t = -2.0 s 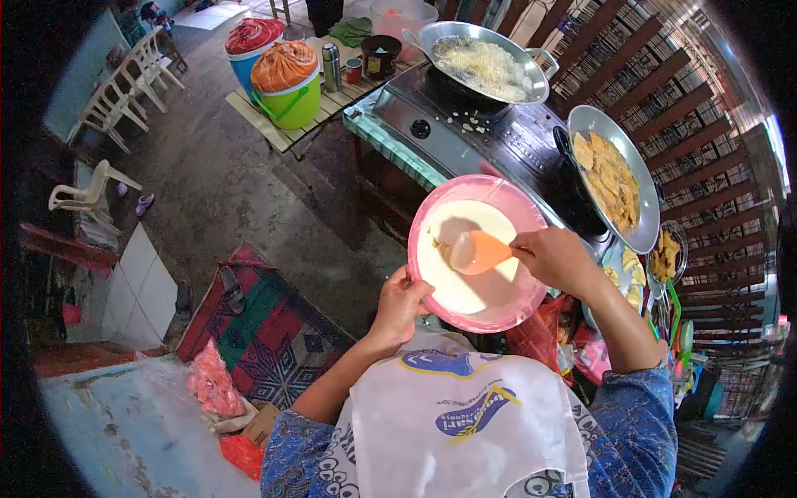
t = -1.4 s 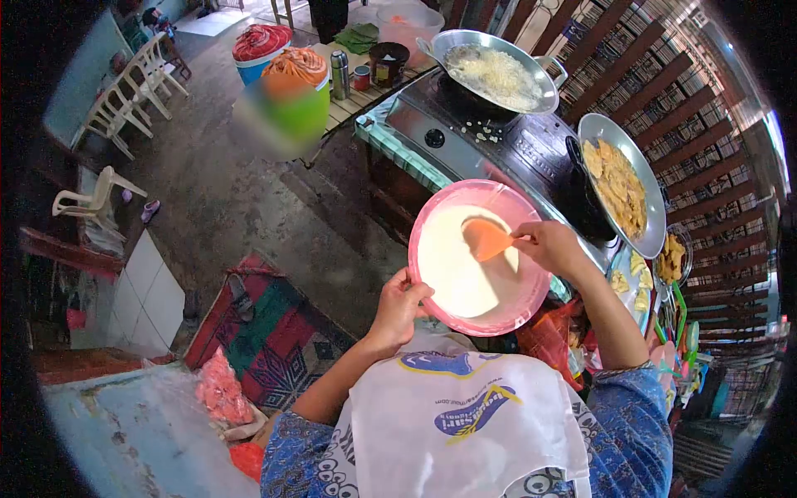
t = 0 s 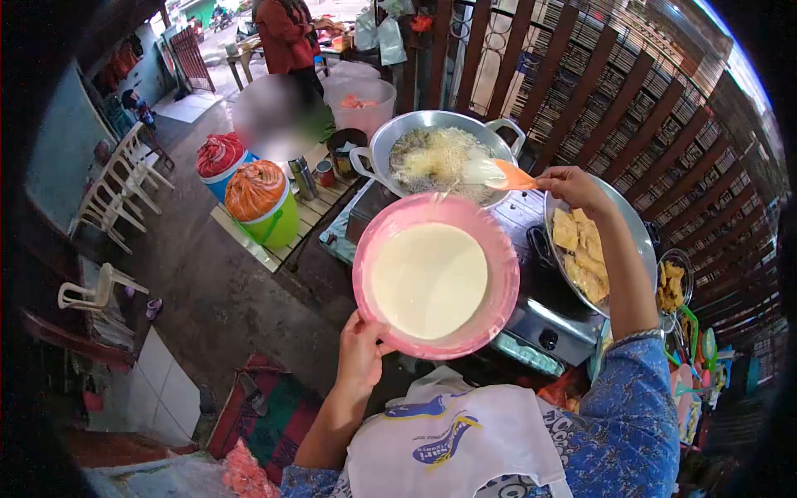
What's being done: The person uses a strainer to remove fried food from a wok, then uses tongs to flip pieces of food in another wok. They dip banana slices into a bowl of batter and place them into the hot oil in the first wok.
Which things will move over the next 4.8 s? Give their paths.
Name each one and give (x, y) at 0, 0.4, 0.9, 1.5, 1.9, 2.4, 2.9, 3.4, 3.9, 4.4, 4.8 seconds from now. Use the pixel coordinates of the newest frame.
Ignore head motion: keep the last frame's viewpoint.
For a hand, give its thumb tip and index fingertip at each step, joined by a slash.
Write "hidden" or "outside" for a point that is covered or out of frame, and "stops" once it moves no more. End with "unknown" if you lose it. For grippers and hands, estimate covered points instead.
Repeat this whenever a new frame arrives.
pink plastic batter bowl: (436, 275) (430, 292) (436, 311) (491, 386) (538, 398) (559, 402) (546, 400) (491, 405) (464, 402) (450, 393) (450, 391)
orange plastic ladle: (507, 177) (503, 171) (526, 200) (504, 396) (547, 406) (568, 406) (556, 406) (511, 401) (481, 386) (476, 405) (473, 358)
fan-cut banana piece: (641, 352) (641, 352) (641, 352) (641, 352) (641, 352) (638, 349) (584, 393) (461, 405) (423, 401) hidden hidden
left hand: (386, 319)/(384, 301) (382, 334)/(380, 318) (381, 355)/(381, 336) (435, 421)/(434, 397) (493, 438)/(490, 416) (517, 443)/(517, 424) (502, 435)/(501, 419) (449, 438)/(447, 420) (421, 432)/(420, 415) (407, 423)/(408, 406) (404, 420)/(406, 402)
right hand: (538, 180)/(539, 187) (523, 163)/(527, 164) (562, 213)/(556, 213) (588, 381)/(588, 370) (652, 358)/(655, 343) (642, 347)/(641, 345) (596, 382)/(592, 369) (551, 403)/(542, 387) (517, 389)/(522, 384) (504, 396)/(513, 392) (503, 359)/(508, 355)

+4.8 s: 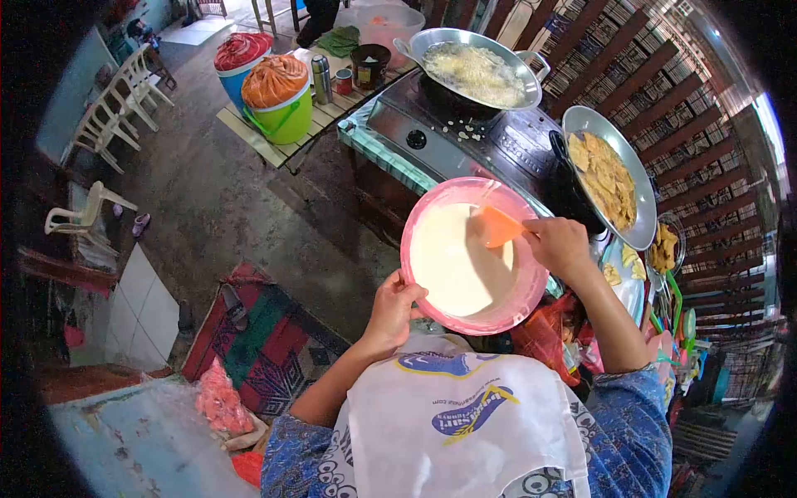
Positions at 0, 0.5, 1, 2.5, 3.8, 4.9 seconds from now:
pink plastic batter bowl: (474, 256) (468, 255) (463, 252) (475, 121) (476, 159) (562, 303)
orange plastic ladle: (498, 227) (494, 229) (473, 242) (543, 71) (517, 136) (566, 312)
left hand: (423, 287)/(425, 269) (418, 282)/(420, 270) (411, 281)/(413, 262) (417, 140)/(416, 127) (406, 154)/(416, 141) (530, 300)/(533, 283)
right hand: (529, 229)/(532, 229) (522, 235)/(527, 234) (503, 242)/(504, 238) (568, 80)/(566, 84) (560, 170)/(554, 156) (646, 279)/(647, 279)

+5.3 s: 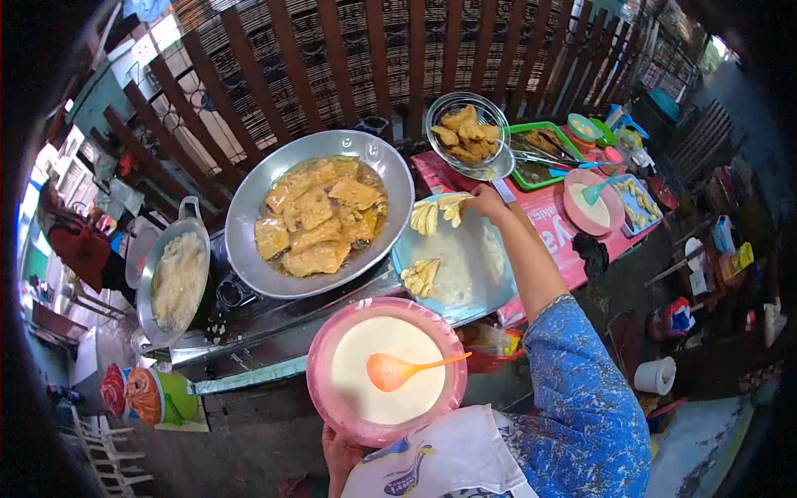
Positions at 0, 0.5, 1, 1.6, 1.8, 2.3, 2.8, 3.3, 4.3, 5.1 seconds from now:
pink plastic batter bowl: (386, 371) (359, 381) (295, 405) (264, 412) (264, 413) (273, 421) (275, 427) (252, 439) (190, 400) (204, 423)
orange plastic ladle: (401, 370) (371, 379) (300, 405) (273, 396) (284, 412) (261, 386) (270, 418) (264, 425) (159, 331) (160, 333)
fan-cut banana piece: (453, 207) (435, 233) (275, 399) (246, 405) (247, 412) (250, 423) (254, 433) (251, 436) (147, 348) (156, 338)
left hand: (351, 425)/(340, 405) (328, 432)/(320, 412) (282, 443)/(277, 431) (257, 443)/(253, 435) (259, 444)/(255, 436) (265, 451)/(261, 441) (266, 456)/(263, 445) (248, 464)/(244, 456) (194, 442)/(190, 426) (212, 462)/(208, 451)
right hand: (462, 200)/(471, 194) (444, 211)/(446, 198) (304, 392)/(301, 379) (282, 391)/(297, 383) (280, 400)/(295, 392) (268, 383)/(273, 371) (277, 414)/(285, 401) (271, 422)/(279, 413) (160, 324)/(170, 321) (147, 313)/(154, 303)

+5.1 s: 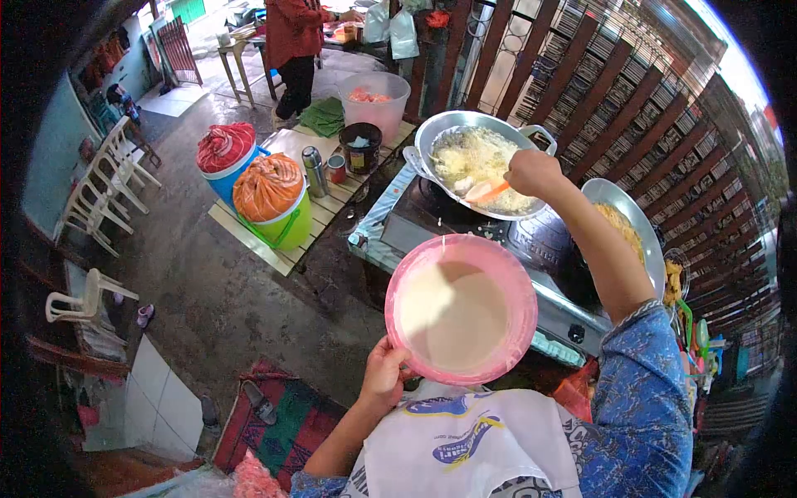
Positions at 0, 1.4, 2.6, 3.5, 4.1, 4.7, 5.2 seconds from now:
pink plastic batter bowl: (461, 309) (542, 359) (556, 356) (511, 347) (491, 349) (484, 350) (478, 342)
orange plastic ladle: (489, 194) (547, 371) (562, 368) (543, 356) (516, 367) (505, 327) (481, 334)
fan-cut banana piece: (640, 316) (640, 316) (634, 335) (482, 333) (459, 353) (460, 344) (461, 337)
left hand: (408, 349)/(409, 332) (506, 396)/(502, 377) (519, 394)/(515, 376) (468, 384)/(466, 367) (446, 384)/(448, 366) (436, 384)/(435, 368) unknown
right hand: (513, 173)/(520, 174) (652, 330)/(652, 322) (646, 332)/(652, 326) (572, 348)/(575, 348) (544, 355)/(553, 353) (533, 329)/(538, 322) (510, 339)/(513, 332)

